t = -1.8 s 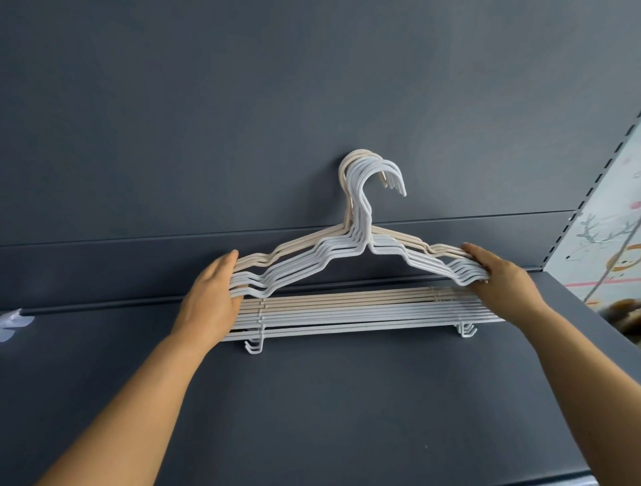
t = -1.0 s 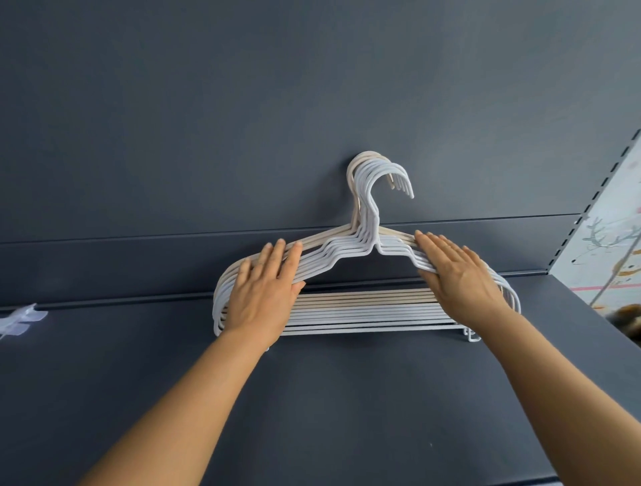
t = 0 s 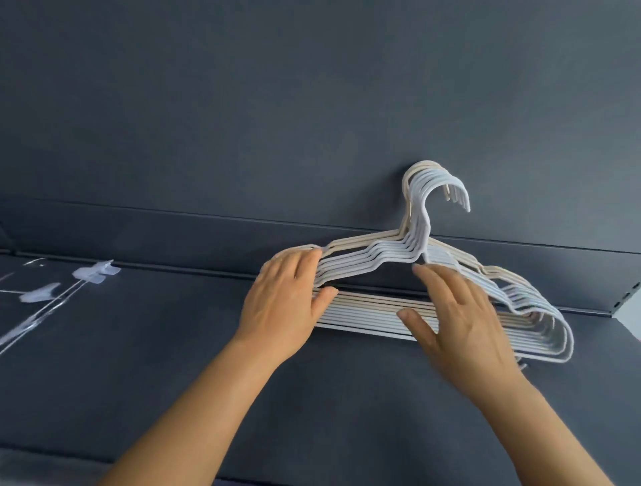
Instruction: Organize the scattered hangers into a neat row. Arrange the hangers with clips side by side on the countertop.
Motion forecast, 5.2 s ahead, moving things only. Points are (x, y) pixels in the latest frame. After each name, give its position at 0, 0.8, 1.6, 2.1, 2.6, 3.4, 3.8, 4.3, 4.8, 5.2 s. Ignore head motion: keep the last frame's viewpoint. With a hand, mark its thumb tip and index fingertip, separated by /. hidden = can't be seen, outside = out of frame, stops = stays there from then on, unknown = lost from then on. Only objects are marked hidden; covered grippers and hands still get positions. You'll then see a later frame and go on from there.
wire hanger with clips: (45, 311) (45, 311) (0, 300) outside outside (79, 287) (63, 286) (104, 286) (111, 289) (115, 284)
left hand: (334, 284)/(319, 250) outside outside outside outside outside (9, 258)/(32, 249) (52, 266)/(62, 268) (53, 284)/(81, 271) (54, 282)/(73, 274)
right hand: (402, 306)/(416, 271) outside (19, 301)/(23, 290) outside outside (118, 308)/(117, 315) (121, 304)/(118, 305) (169, 293)/(173, 293) (163, 302)/(181, 274) (179, 305)/(191, 271)

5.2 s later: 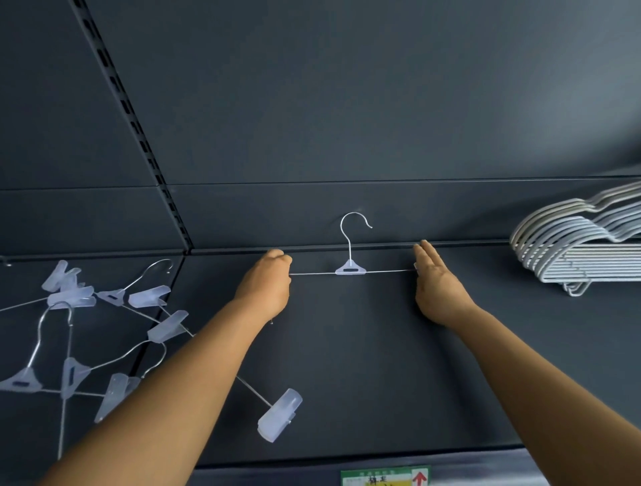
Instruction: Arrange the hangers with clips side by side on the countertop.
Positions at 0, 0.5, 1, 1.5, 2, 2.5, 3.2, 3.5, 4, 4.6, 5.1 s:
wire hanger with clips: (205, 346) (205, 346) (194, 358) (259, 328) (287, 303) (360, 298) stops
left hand: (277, 275)/(282, 264) (248, 289)/(256, 264) (180, 345)/(199, 323) (184, 332)/(185, 289) (188, 283)/(198, 271) (259, 295)/(262, 315) (274, 302)/(269, 315) (275, 301)/(269, 314) (278, 298)/(261, 297) (88, 378)/(80, 335) outside/(10, 359)
right hand: (426, 281)/(417, 243) (348, 294)/(354, 255) (247, 382)/(244, 391) (321, 355)/(312, 356) (354, 315)/(348, 310) (448, 297)/(446, 300) (442, 286)/(442, 291) (439, 285)/(445, 282) (429, 296)/(440, 273) (186, 383)/(195, 336) (45, 422)/(79, 372)

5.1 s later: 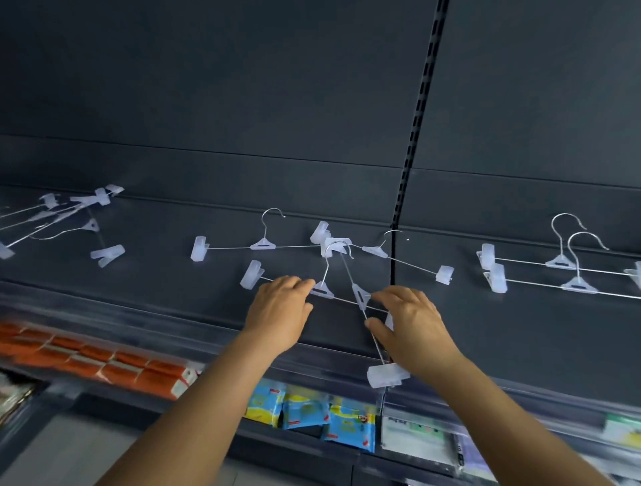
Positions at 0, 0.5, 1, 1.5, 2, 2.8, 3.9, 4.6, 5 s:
wire hanger with clips: (361, 297) (364, 293) (397, 249) (490, 275) (606, 305) (596, 314) (593, 309) stops
left hand: (312, 298)/(315, 272) (314, 287)/(311, 288) (301, 288)/(300, 283) (402, 222)/(404, 226) (512, 277)/(520, 279) (515, 301)/(523, 307) (517, 293)/(507, 285) (372, 266)/(362, 243) (316, 228)/(320, 235)
right hand: (365, 315)/(370, 289) (372, 305)/(375, 312) (417, 269)/(413, 276) (525, 293)/(523, 298) outside outside outside (442, 289)/(444, 262) (438, 266)/(444, 260)

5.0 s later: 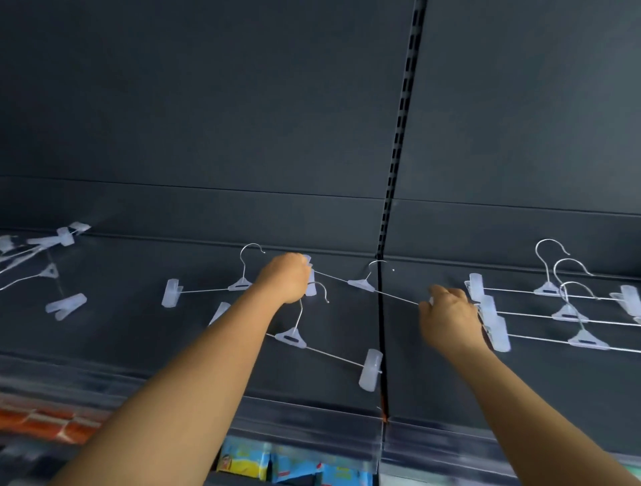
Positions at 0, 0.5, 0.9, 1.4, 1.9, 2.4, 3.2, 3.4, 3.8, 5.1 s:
wire hanger with clips: (362, 285) (361, 271) (382, 247) (519, 291) (617, 363) (605, 374) (596, 370) (611, 374) stops
wire hanger with clips: (290, 338) (290, 338) (290, 338) (290, 338) (290, 338) (290, 338) (290, 338) (290, 338) (290, 338) (317, 330)
left hand: (298, 267)/(302, 273) (299, 263)/(294, 248) (301, 221)/(302, 230) (427, 263)/(435, 281) (531, 345)/(525, 344) (510, 358)/(520, 379) (510, 357)/(506, 366) (508, 362)/(513, 377) (451, 349)/(428, 319) (236, 305)/(240, 319)
right hand: (427, 302)/(433, 294) (423, 299)/(433, 294) (454, 279)/(469, 257) (636, 316)/(631, 295) outside outside outside outside (547, 369)/(532, 335) (409, 341)/(400, 348)

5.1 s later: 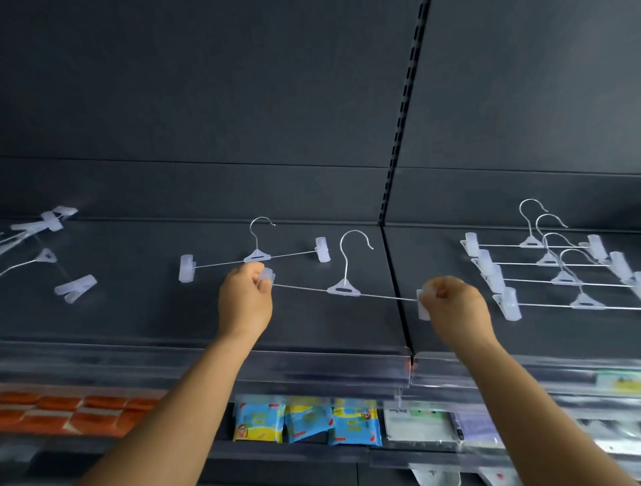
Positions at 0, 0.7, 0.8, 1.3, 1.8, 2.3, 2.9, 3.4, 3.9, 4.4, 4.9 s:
wire hanger with clips: (344, 289) (565, 298) (587, 304) (600, 322) (592, 325) (586, 327) (583, 329) (579, 329) (575, 342) stops
left hand: (262, 272)/(268, 285) (484, 290)/(480, 286) (507, 299)/(502, 292) (538, 315)/(536, 305) (532, 315)/(537, 311) (525, 318)/(520, 310) (532, 322)/(520, 309) (535, 324)/(528, 317) (540, 316)/(520, 296) (400, 294)/(383, 271) (230, 273)/(208, 240)
right hand: (429, 290)/(421, 297) outside outside outside outside outside outside outside outside (480, 304)/(471, 288) (322, 275)/(327, 242)

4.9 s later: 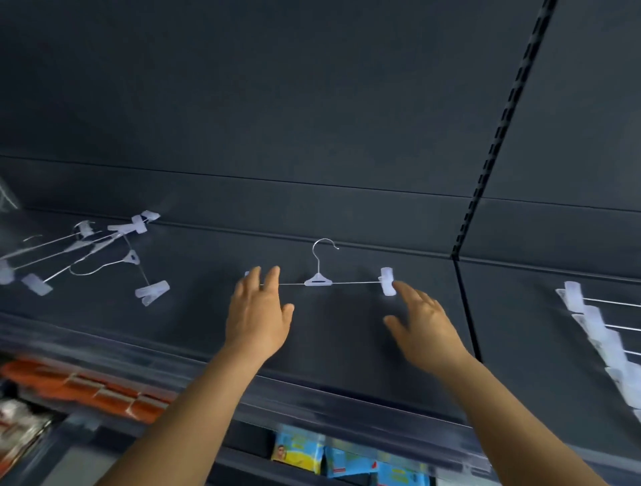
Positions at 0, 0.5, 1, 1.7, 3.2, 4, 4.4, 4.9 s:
wire hanger with clips: (319, 281) (330, 279) (413, 274) (427, 269) (419, 275) stops
wire hanger with clips: (131, 259) (131, 259) (131, 259) (131, 259) (131, 259) (131, 259) (130, 258) (146, 253)
left hand: (290, 298)/(272, 261) (265, 285)/(261, 266) (346, 267)/(339, 250) (361, 260)/(359, 246) (363, 270)/(350, 243) (177, 292)/(165, 264) (88, 285)/(72, 250) (79, 272)/(87, 259)
right hand: (387, 313)/(395, 276) (396, 289)/(400, 273) (493, 282)/(496, 277) (509, 273)/(512, 271) (469, 272)/(485, 244) (213, 295)/(222, 265) (121, 298)/(131, 271) (156, 281)/(149, 276)

